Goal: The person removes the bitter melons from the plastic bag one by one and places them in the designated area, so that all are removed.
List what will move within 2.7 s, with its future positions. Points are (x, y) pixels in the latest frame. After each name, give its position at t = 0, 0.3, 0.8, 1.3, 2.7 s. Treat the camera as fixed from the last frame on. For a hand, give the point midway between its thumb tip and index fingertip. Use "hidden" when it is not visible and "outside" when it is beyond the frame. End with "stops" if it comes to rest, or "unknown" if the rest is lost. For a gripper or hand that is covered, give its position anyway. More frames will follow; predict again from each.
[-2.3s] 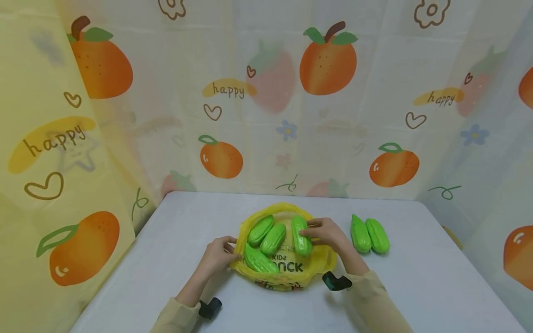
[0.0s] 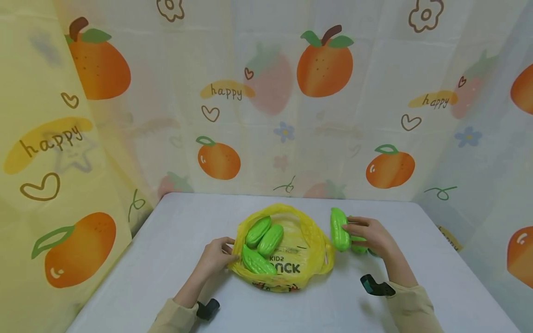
green bitter melon: (340, 229) (346, 229) (357, 230) (370, 228) (395, 233)
right hand: (338, 222) (345, 222) (356, 221) (370, 220) (394, 227)

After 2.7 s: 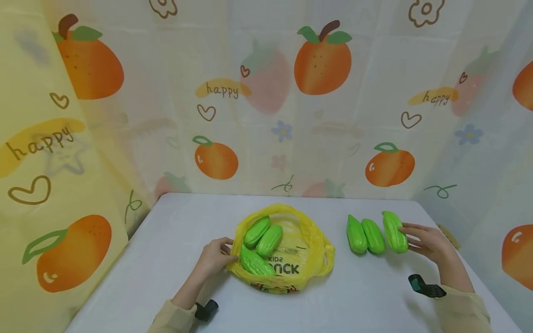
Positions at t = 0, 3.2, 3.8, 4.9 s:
right hand: (394, 226) (398, 229) (381, 223) (331, 227)

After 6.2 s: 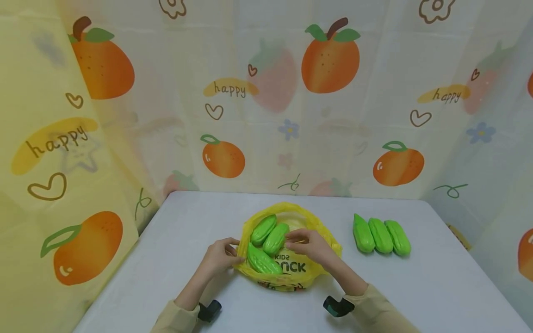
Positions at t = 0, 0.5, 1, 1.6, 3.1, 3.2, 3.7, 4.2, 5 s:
green bitter melon: (264, 261) (264, 261) (264, 261) (264, 261) (261, 261) (261, 261) (265, 259) (270, 253) (287, 244)
right hand: (280, 240) (265, 248) (261, 258) (258, 260) (256, 262) (257, 262) (262, 260) (268, 252) (285, 242)

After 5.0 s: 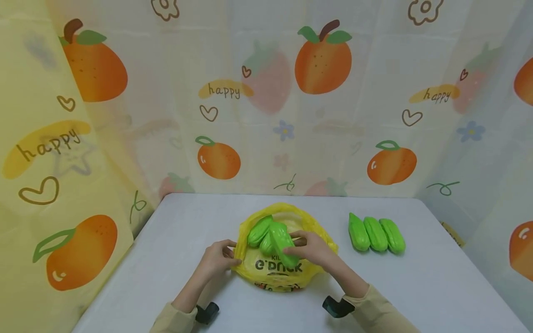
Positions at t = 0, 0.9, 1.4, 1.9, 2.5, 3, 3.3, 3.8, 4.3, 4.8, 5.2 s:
green bitter melon: (283, 244) (307, 237) (320, 240) (334, 245) (351, 255) (361, 267) (365, 272) (371, 275) stops
right hand: (281, 242) (305, 235) (320, 239) (335, 244) (353, 254) (363, 265) (368, 269) (373, 273) stops

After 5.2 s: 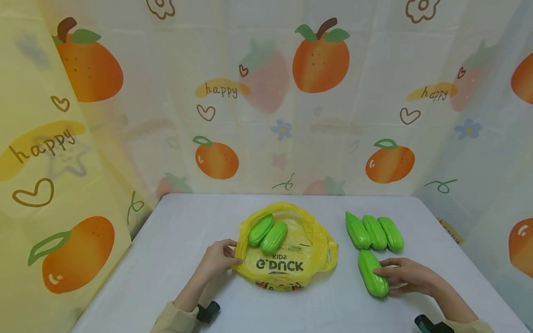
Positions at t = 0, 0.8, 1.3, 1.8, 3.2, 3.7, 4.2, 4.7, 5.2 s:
right hand: (373, 268) (376, 253) (360, 235) (331, 223) (279, 224) (272, 228) (270, 231) (271, 231) (272, 227)

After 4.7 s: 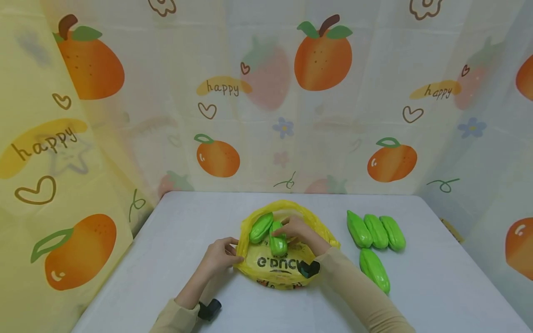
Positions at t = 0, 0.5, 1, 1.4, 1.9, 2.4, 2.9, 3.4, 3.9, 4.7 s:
green bitter melon: (278, 240) (280, 237) (284, 231) (288, 229) (298, 228) (310, 227) (320, 230) (336, 232) (349, 235) (376, 245)
right hand: (272, 229) (273, 225) (278, 220) (281, 218) (291, 216) (305, 215) (314, 218) (330, 221) (344, 224) (371, 233)

